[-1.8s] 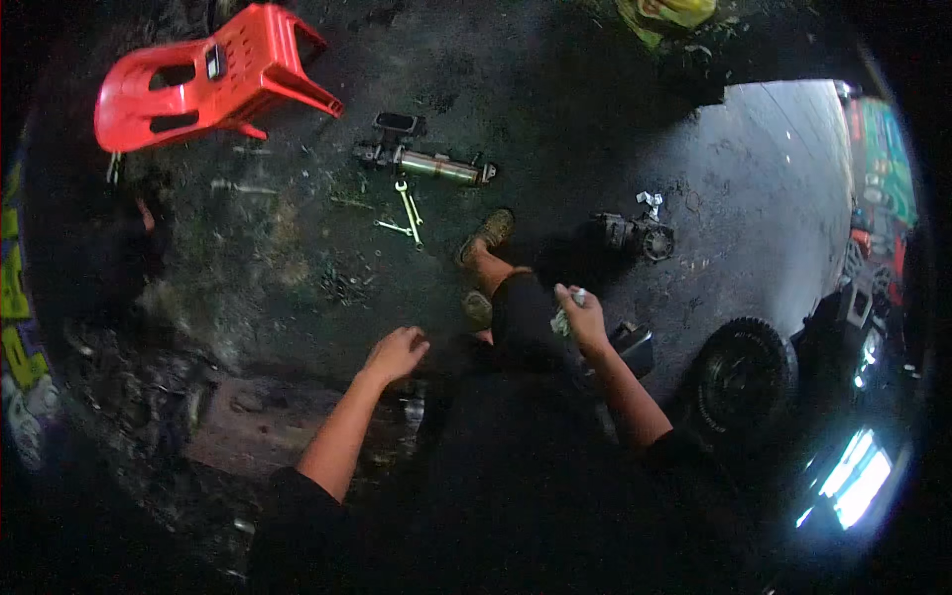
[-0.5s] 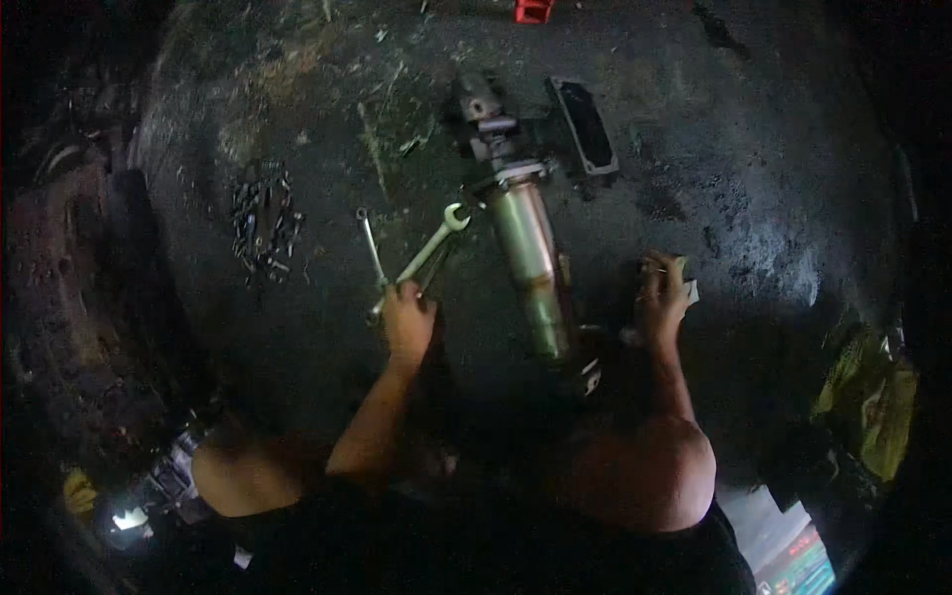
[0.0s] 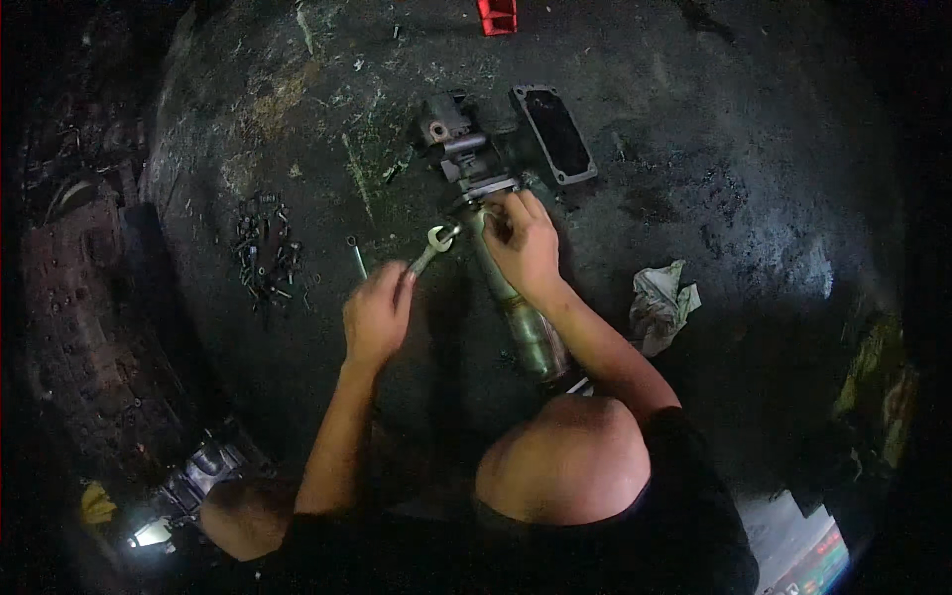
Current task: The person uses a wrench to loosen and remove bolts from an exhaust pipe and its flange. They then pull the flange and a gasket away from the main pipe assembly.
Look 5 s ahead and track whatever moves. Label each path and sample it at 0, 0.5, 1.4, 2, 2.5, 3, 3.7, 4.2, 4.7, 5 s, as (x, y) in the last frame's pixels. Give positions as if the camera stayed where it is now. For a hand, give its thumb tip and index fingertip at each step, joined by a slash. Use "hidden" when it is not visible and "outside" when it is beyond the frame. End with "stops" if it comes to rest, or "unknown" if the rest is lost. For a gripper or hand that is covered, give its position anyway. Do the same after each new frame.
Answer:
small combination wrench: (419, 263) (452, 228) (289, 170) (224, 242) (229, 242) (237, 240) (247, 232) stops
left hand: (409, 273)/(402, 266) (448, 249)/(442, 241) (281, 185)/(279, 169) (220, 253)/(218, 255) (221, 253)/(220, 252) (229, 248)/(227, 248) (238, 242)/(238, 241) stops
right hand: (492, 217)/(495, 200) (485, 216)/(492, 204) (499, 209)/(518, 189) (491, 189)/(512, 180) (497, 191)/(521, 175) (495, 186)/(514, 172) (493, 195)/(513, 178) (492, 193)/(514, 176) stops

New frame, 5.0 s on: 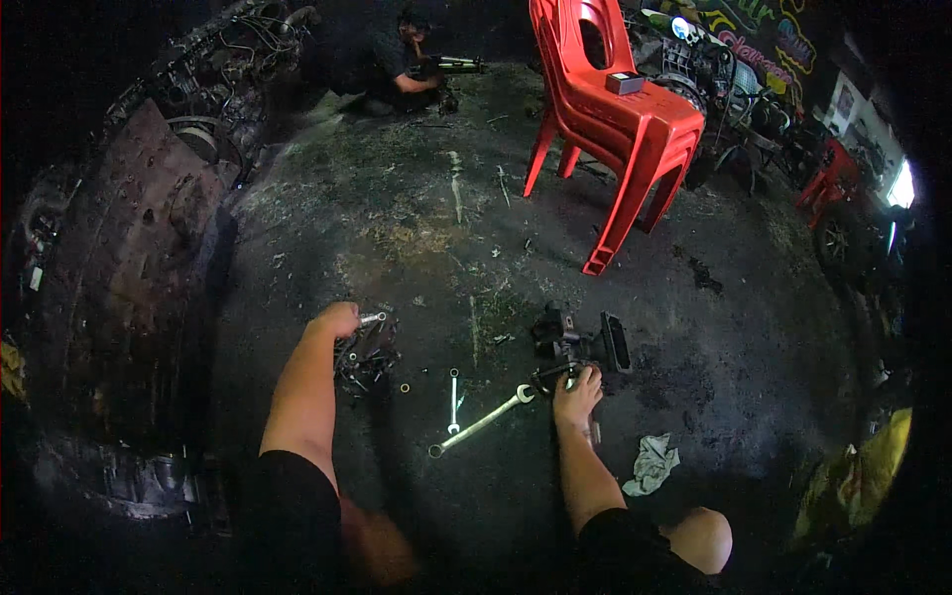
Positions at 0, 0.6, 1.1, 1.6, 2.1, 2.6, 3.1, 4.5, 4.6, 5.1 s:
small combination wrench: (367, 318) (372, 318) (370, 316) (343, 315) (356, 317) (360, 312) stops

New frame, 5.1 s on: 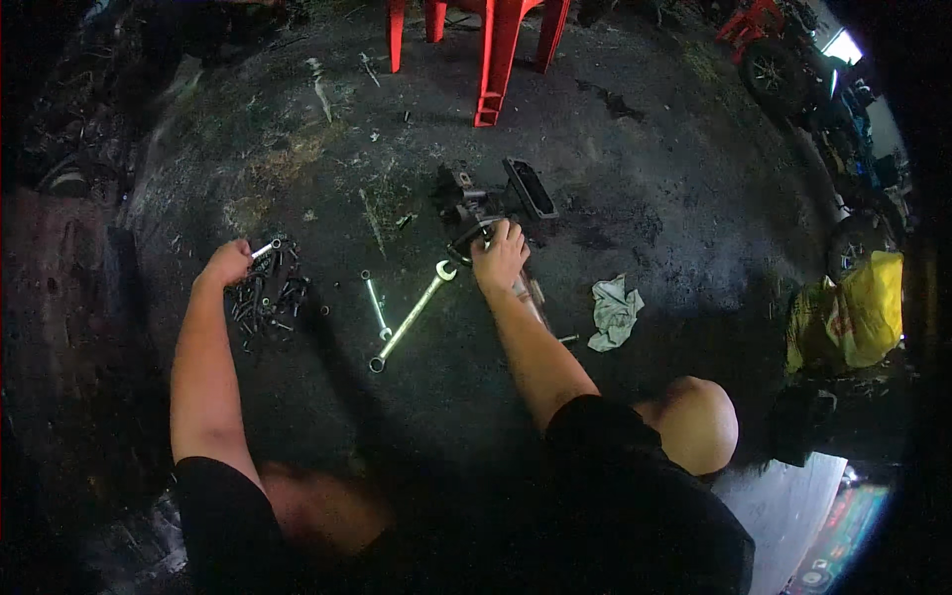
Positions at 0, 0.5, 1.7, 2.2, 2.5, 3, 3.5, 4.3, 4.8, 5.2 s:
small combination wrench: (260, 251) (274, 250) (263, 250) (268, 250) (266, 248) (266, 250) (265, 249) (272, 248) (281, 244) (282, 243)
left hand: (250, 257)/(246, 255) (262, 255)/(263, 254) (253, 255)/(249, 255) (257, 254)/(253, 255) (256, 254)/(251, 253) (254, 254)/(250, 254) (254, 252)/(249, 253) (262, 251)/(260, 249) (270, 245)/(266, 247) (269, 246)/(267, 244)

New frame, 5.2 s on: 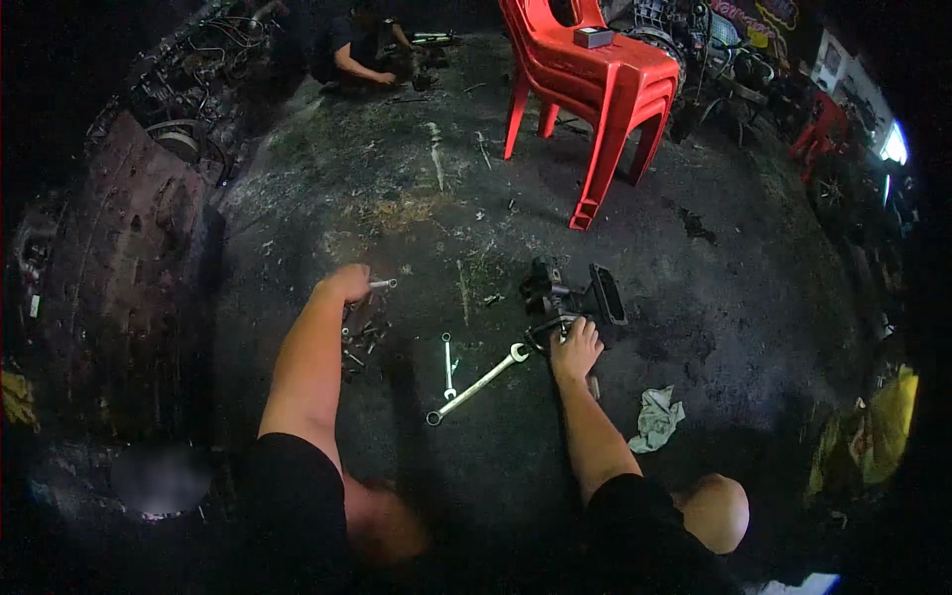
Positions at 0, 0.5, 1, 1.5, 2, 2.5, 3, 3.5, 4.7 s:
steel exhaust pipe assembly with grey flange housing: (570, 350) (570, 349) (564, 352) (566, 360) (542, 363) (546, 361) (563, 355) (568, 348) (518, 379)
small combination wrench: (378, 284) (372, 283) (367, 280) (424, 257) (525, 335) (502, 365) (498, 386) (528, 374) (397, 367)
left hand: (366, 282)/(363, 281) (363, 281)/(359, 278) (353, 280)/(351, 280) (407, 260)/(408, 258) (508, 333)/(505, 328) (503, 367)/(497, 363) (484, 388)/(483, 377) (513, 381)/(514, 367) (405, 373)/(399, 366)
right hand: (558, 326)/(576, 321) (560, 326)/(579, 318) (532, 341)/(549, 324) (627, 310)/(633, 305) (601, 442)/(606, 440) (605, 441)/(609, 440) (639, 413)/(637, 417) (653, 407)/(659, 407) (567, 473)/(580, 461)

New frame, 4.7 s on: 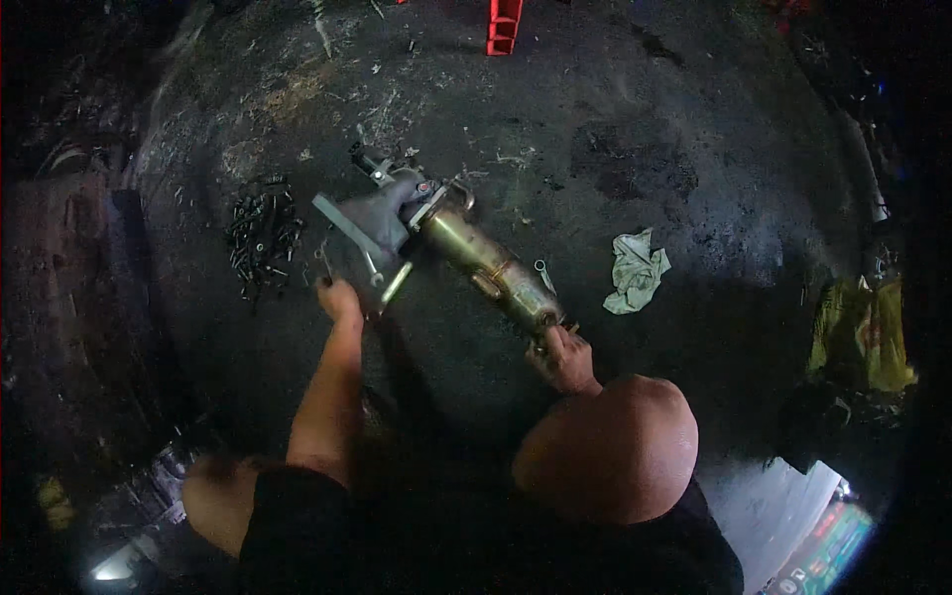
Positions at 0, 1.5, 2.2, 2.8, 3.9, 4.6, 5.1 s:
steel exhaust pipe assembly with grey flange housing: (457, 242) (497, 237) (489, 239) (494, 230) (492, 247) (474, 254) (471, 259)
small combination wrench: (326, 265) (429, 232) (428, 231) (418, 264) (425, 229) (413, 233) (404, 235)
large combination wrench: (394, 286) (394, 286) (394, 286) (394, 286) (394, 286) (395, 304) (414, 312)
left hand: (334, 268)/(329, 262) (421, 236)/(415, 230) (424, 237)/(411, 228) (399, 307)/(384, 285) (414, 240)/(414, 235) (406, 334)/(377, 317) (400, 241)/(395, 239)
right hand: (536, 347)/(549, 332) (492, 226)/(503, 160) (484, 211)/(479, 145) (480, 218)/(488, 150) (475, 213)/(482, 149) (467, 203)/(476, 142) (467, 210)/(475, 148)

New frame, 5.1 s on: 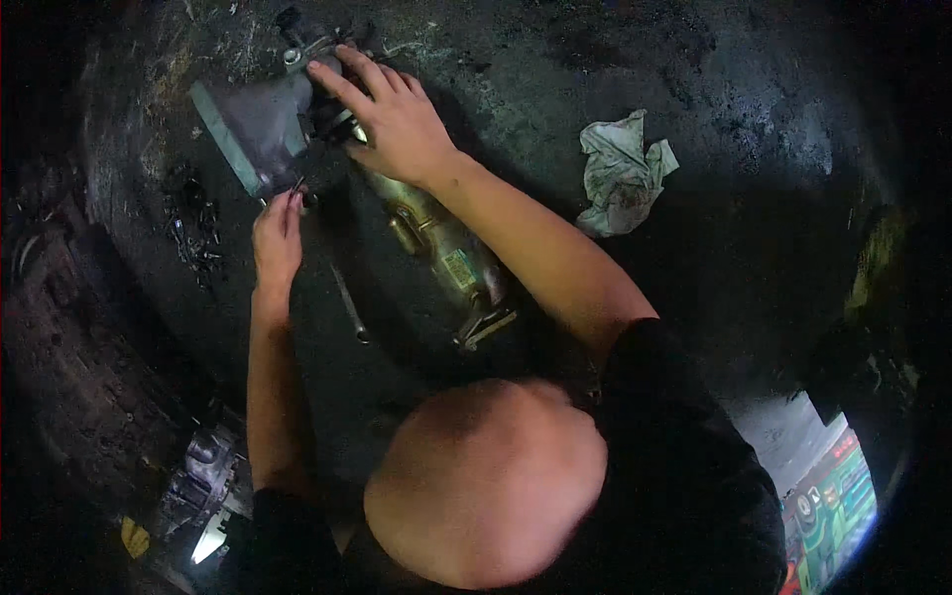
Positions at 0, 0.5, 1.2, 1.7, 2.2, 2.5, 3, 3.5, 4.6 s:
steel exhaust pipe assembly with grey flange housing: (394, 181) (396, 175) (400, 167) (389, 164) (389, 163) (393, 161) (390, 161) hidden (390, 160)
small combination wrench: (297, 186) (295, 185) (299, 191) (299, 191) (313, 166) (328, 173) (301, 168) (292, 164) (284, 168)
large combination wrench: (336, 271) (336, 271) (336, 247) (350, 250) (347, 268) (347, 268) (347, 268) (347, 268) (322, 232)
left hand: (298, 193)/(296, 189) (286, 191)/(280, 189) (353, 266)/(324, 262) (379, 286)/(357, 279) (321, 183)/(314, 163) (329, 185)/(322, 168) (301, 168)/(287, 162) (296, 163)/(281, 160) (345, 288)/(344, 282)

